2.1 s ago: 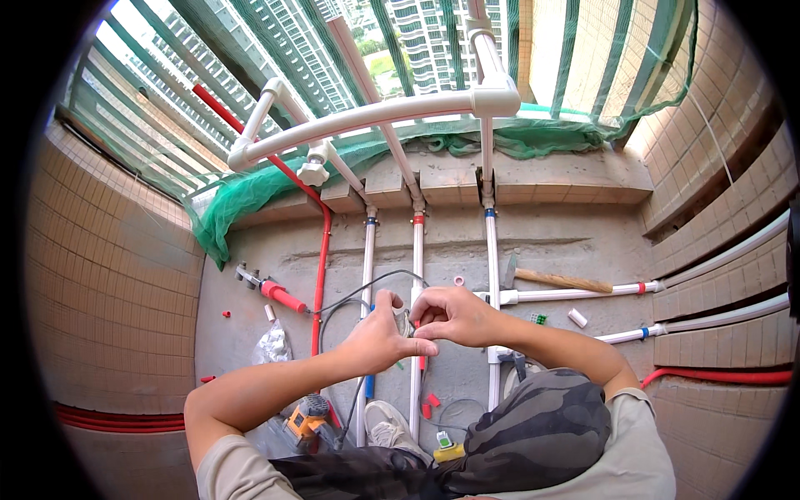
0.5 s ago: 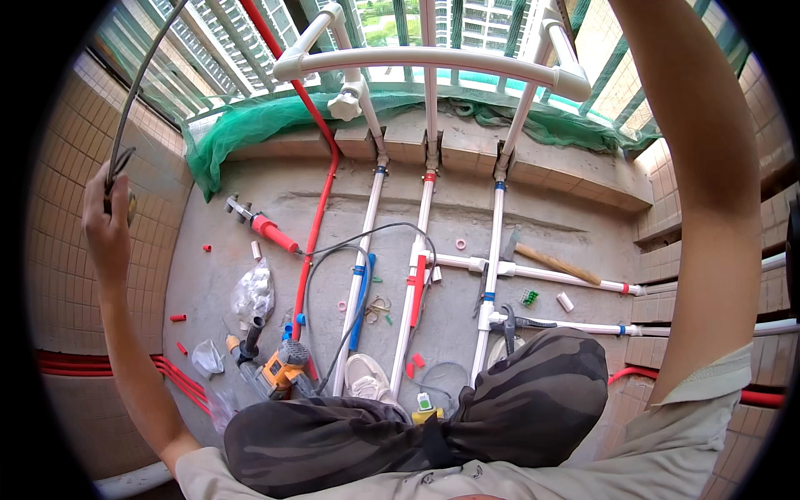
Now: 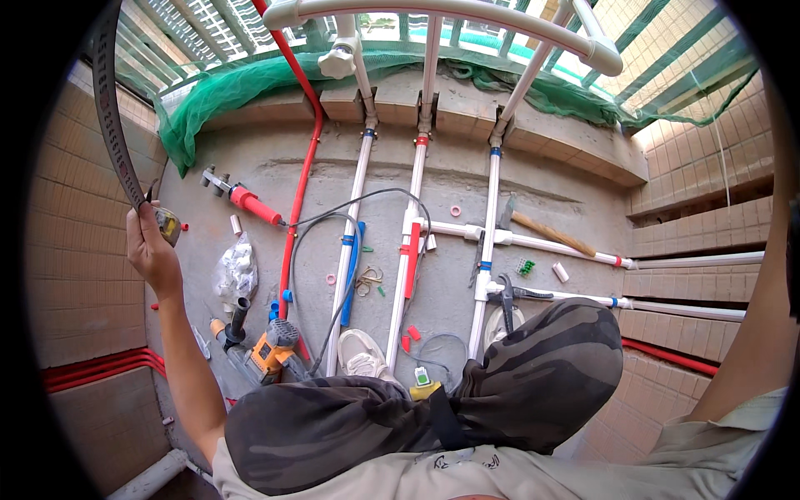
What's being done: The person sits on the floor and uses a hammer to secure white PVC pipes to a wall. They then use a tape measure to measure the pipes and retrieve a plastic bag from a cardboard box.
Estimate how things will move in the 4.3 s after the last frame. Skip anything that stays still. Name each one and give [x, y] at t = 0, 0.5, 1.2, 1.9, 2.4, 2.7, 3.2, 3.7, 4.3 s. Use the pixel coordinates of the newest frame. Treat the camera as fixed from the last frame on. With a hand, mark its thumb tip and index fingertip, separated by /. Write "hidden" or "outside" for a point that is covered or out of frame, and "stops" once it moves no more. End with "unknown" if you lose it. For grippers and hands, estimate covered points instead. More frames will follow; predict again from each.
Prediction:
yellow and grey tape measure: [165, 225] [183, 147] [215, 57] [267, 28] [261, 40] [265, 42] [320, 23] [362, 26] outside
left hand: [142, 208]/[156, 205] [156, 106]/[172, 93] [211, 1]/[227, 3] outside outside outside outside outside outside

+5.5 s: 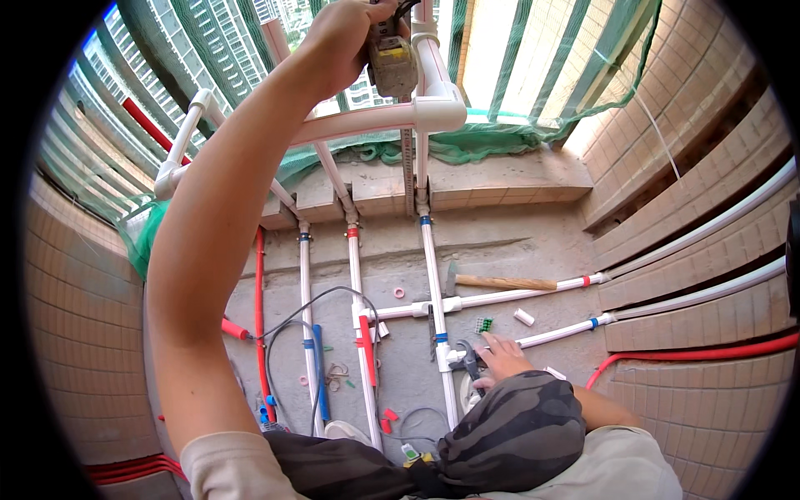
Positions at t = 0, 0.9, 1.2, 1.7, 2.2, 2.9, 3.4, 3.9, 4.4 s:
yellow and grey tape measure: [392, 67] [402, 75] [408, 73] stops
black pipe cutter: [470, 359] [541, 104] outside [470, 3] hidden hidden hidden [470, 4] [470, 1]
left hand: [384, 4]/[396, 16] [398, 11]/[411, 32] [394, 8]/[407, 23] [400, 12]/[415, 25] stops
right hand: [479, 377]/[480, 343] [557, 129]/[562, 112] [515, 21]/[520, 31] [500, 22]/[505, 29] [496, 13]/[502, 20] [499, 12]/[506, 21] stops

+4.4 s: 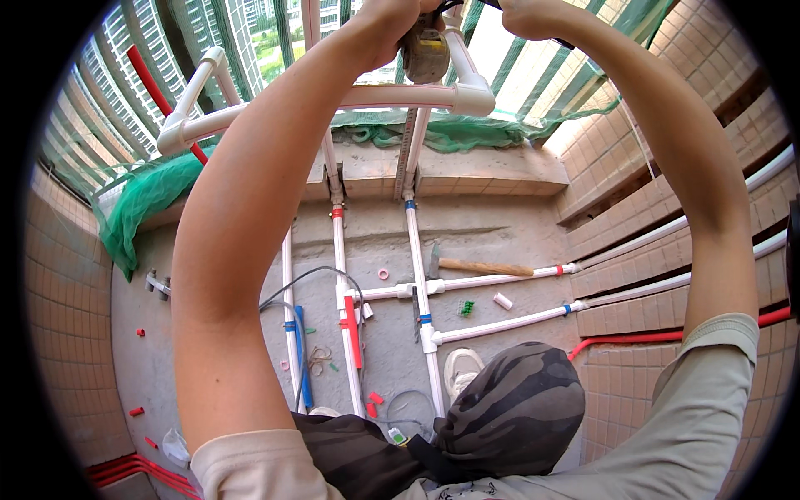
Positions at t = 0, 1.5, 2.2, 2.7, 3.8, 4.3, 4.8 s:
yellow and grey tape measure: [426, 57] [354, 6] [184, 450] [229, 462] hidden hidden hidden
black pipe cutter: [490, 4] outside outside [498, 2] outside [533, 110] [492, 263]
short white pipe offcut: hidden outside hidden hidden outside [505, 212] hidden
left hand: outside/[443, 12] outside [132, 423]/[149, 421] [205, 445]/[214, 465] outside [493, 199]/[506, 193] [470, 299]/[467, 294]
right hand: [517, 18]/[518, 25] [508, 9]/[505, 11] [494, 25]/[514, 25] [510, 20]/[527, 23] [521, 10]/[521, 16] [531, 143]/[540, 149] [473, 306]/[459, 286]

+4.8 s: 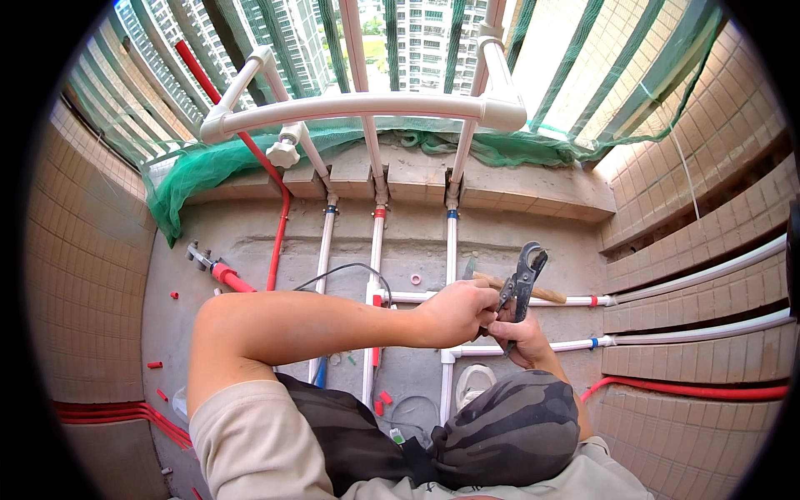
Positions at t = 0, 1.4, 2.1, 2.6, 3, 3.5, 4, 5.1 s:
left hand: [493, 321]/[491, 315] [321, 444]/[324, 418] [309, 436]/[298, 418] [326, 440]/[322, 416] [323, 439]/[322, 414] [322, 438]/[321, 414] [320, 434]/[318, 410] [307, 329]/[287, 338]
right hand: [493, 329]/[485, 305] [450, 178]/[466, 183] [381, 109]/[440, 112] [385, 112]/[443, 115] [384, 114]/[441, 116] [382, 116]/[438, 114] [381, 117]/[436, 113] [467, 447]/[440, 378]

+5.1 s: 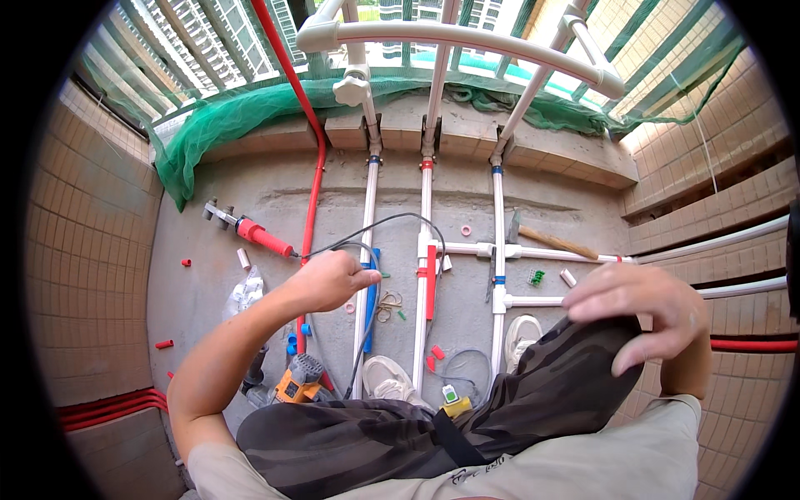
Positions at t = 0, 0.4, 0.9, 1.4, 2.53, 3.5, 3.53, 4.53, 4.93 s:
left hand: [375, 277]/[346, 291] [341, 292]/[322, 293] [347, 302]/[334, 297] [315, 287]/[345, 301] unknown
right hand: [609, 351]/[582, 290] [591, 359]/[568, 322] [542, 331]/[539, 330] [582, 297]/[570, 293] [653, 394]/[645, 390] outside unknown

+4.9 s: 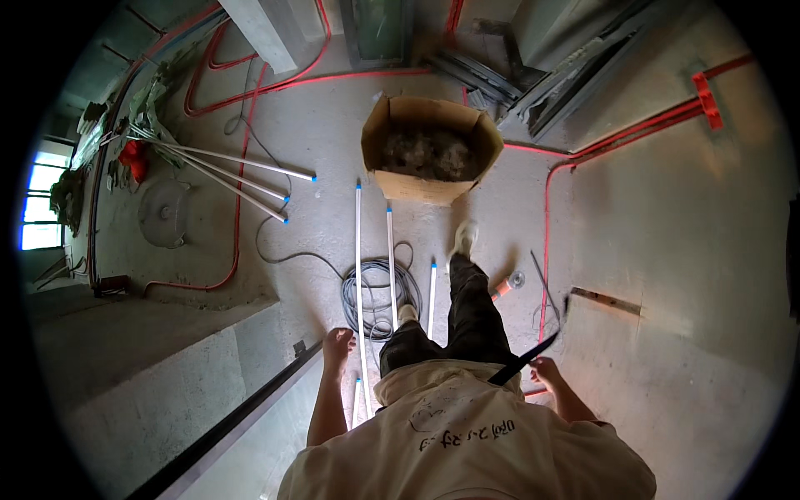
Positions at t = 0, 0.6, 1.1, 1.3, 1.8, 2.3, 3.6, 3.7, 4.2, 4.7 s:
printed plastic bag of white fittings: hidden hidden hidden hidden hidden hidden [409, 162] [396, 154] [406, 184] [419, 164]
crumpled clear bag of fittings: [452, 157] [452, 157] [452, 157] [452, 157] [453, 159] [462, 169] [434, 143] [430, 144] [453, 156] [453, 156]
left hand: [351, 330]/[352, 332] [404, 196]/[400, 195] [422, 187]/[420, 183] [426, 172]/[423, 167] [456, 180]/[455, 183] [424, 213]/[420, 216] [403, 175]/[405, 175] [395, 168]/[394, 164] [409, 198]/[395, 187] [420, 174]/[409, 178]
right hand: [529, 362]/[530, 368] [476, 164]/[478, 167] [404, 186]/[402, 182] [417, 185]/[416, 185] [465, 165]/[462, 166] [477, 164]/[475, 163] [442, 139]/[436, 137] [439, 146]/[431, 144] [413, 152]/[408, 166] [438, 152]/[422, 154]

